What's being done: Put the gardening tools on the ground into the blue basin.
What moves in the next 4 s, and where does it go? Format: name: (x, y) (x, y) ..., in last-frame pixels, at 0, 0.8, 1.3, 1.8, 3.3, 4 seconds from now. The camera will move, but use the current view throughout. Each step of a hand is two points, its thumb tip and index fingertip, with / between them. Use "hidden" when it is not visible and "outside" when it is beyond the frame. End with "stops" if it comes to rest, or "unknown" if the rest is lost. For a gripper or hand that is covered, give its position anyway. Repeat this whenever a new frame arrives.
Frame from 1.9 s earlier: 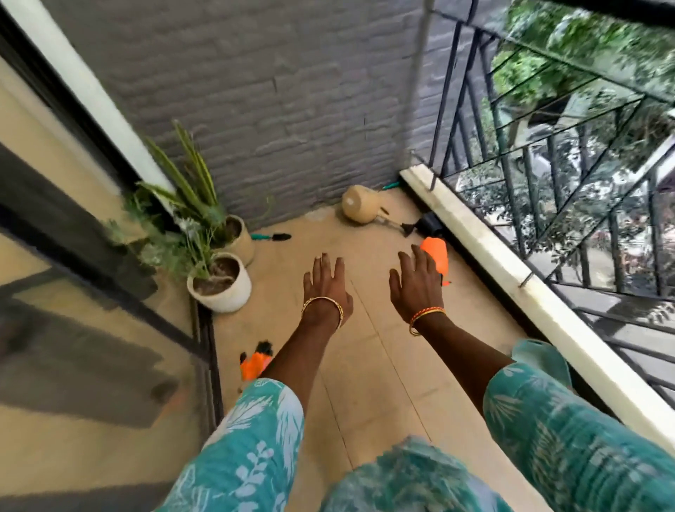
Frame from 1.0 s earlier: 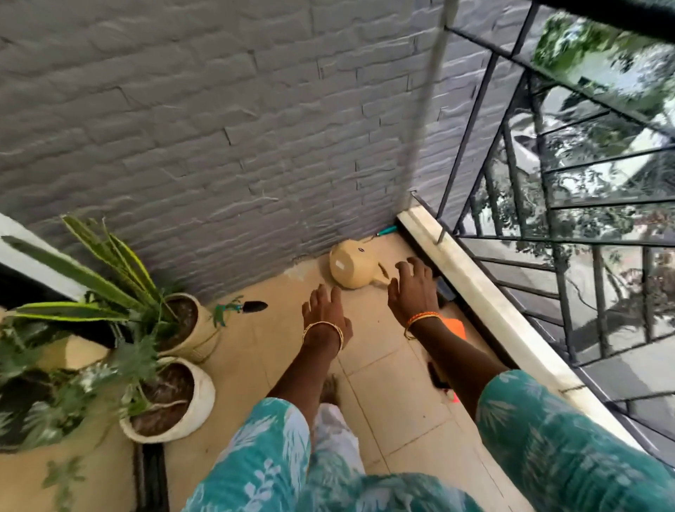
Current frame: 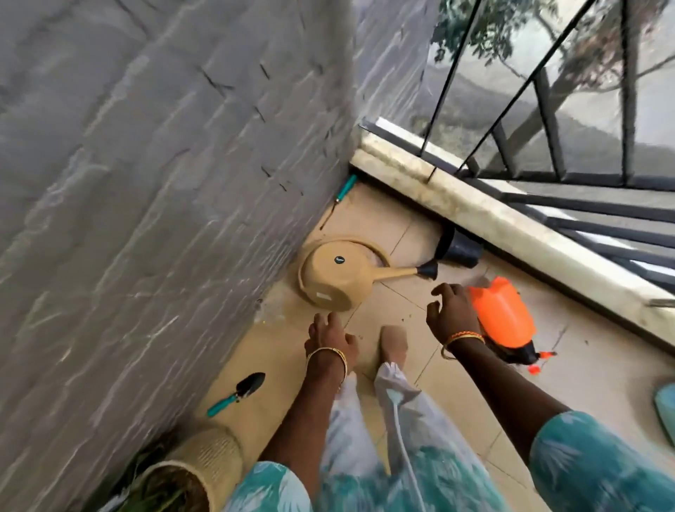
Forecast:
tan watering can: (337, 274) (345, 272) (342, 282) (363, 266) outside outside
left hand: (346, 328)/(335, 316) (342, 265)/(332, 254) (351, 253)/(347, 232) (356, 285)/(354, 279) outside outside
right hand: (434, 305)/(434, 295) (382, 261)/(392, 255) (381, 260)/(378, 255) (389, 296)/(382, 283) outside outside

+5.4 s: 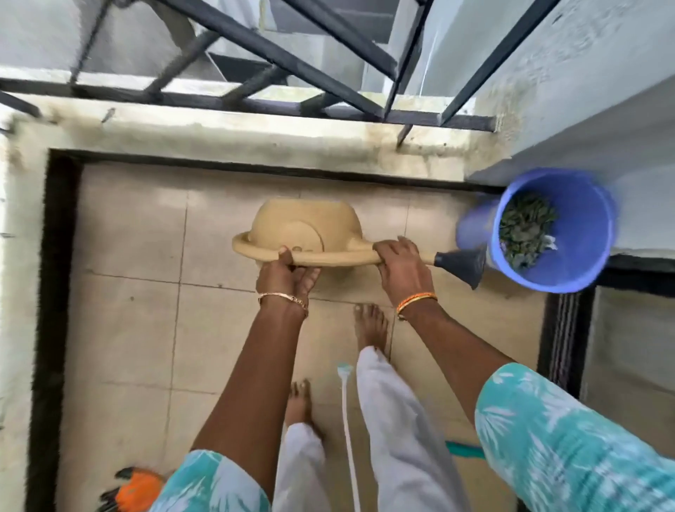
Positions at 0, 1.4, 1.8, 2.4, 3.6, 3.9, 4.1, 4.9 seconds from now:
tan watering can: (308, 236) (330, 210) stops
left hand: (293, 245)/(298, 244) (324, 227)/(316, 235) (276, 352)/(250, 329) outside outside outside outside outside
right hand: (385, 263)/(376, 248) (403, 228)/(395, 206) (320, 337)/(301, 301) outside outside outside outside outside

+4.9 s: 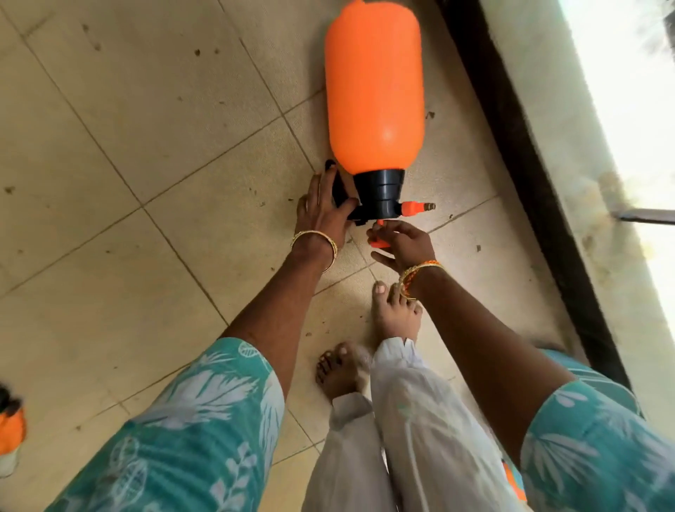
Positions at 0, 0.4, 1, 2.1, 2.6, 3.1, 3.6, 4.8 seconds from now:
orange pump spray bottle: (374, 103) (379, 127) (449, 429) outside outside outside outside outside
left hand: (343, 218)/(351, 197) (390, 178)/(384, 175) outside outside outside outside outside outside
right hand: (374, 231)/(378, 229) (478, 152)/(460, 173) outside outside outside outside outside outside

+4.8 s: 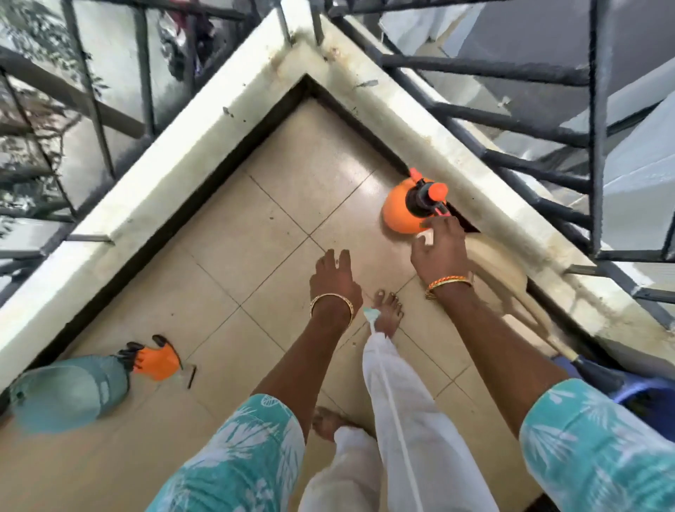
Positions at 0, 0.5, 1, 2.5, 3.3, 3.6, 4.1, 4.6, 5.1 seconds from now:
blue-green plastic basin: (69, 393) (69, 393) (69, 393) (50, 408) (10, 468) (86, 410) (233, 263) (290, 164) (309, 128)
left hand: (350, 283)/(341, 248) (227, 452)/(197, 419) outside (15, 445)/(15, 433) outside (47, 440)/(40, 425) (219, 298)/(209, 284) (288, 218)/(279, 208) (300, 175)/(298, 171)
right hand: (421, 243)/(423, 231) (263, 412)/(252, 371) outside/(135, 487) (96, 399)/(99, 390) (95, 420)/(99, 424) (174, 397)/(183, 409) (299, 303)/(307, 295) (337, 217)/(340, 205) (343, 173)/(350, 169)

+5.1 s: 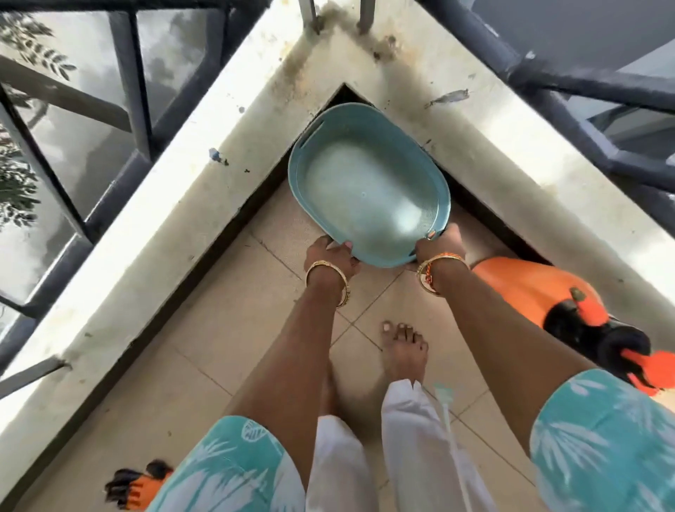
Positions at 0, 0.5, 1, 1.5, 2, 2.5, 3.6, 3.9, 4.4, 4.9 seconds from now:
left hand: (348, 248)/(345, 242) (340, 254)/(321, 250) outside/(232, 488) outside unknown
right hand: (417, 244)/(426, 234) (430, 230)/(443, 236) (308, 467)/(308, 472) unknown

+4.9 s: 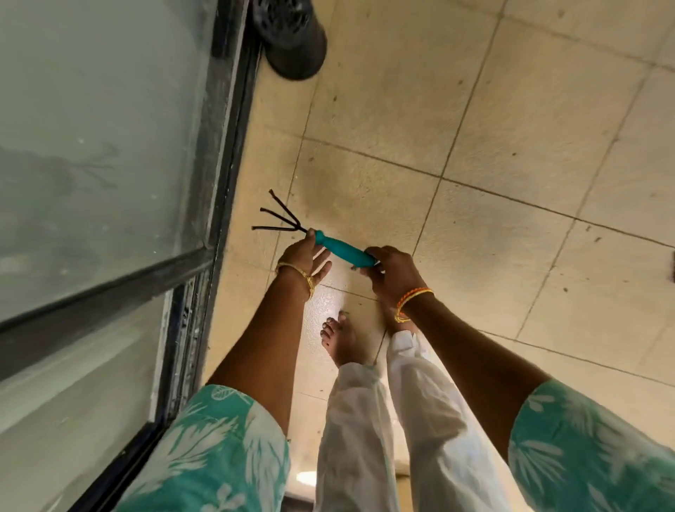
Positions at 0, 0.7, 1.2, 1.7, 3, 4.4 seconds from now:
three-pronged hand cultivator with teal handle: (322, 239) (578, 459) outside outside outside hidden
left hand: (313, 232)/(324, 237) (567, 425)/(552, 404) outside outside outside unknown
right hand: (366, 269)/(364, 254) (531, 475)/(547, 440) outside outside outside unknown

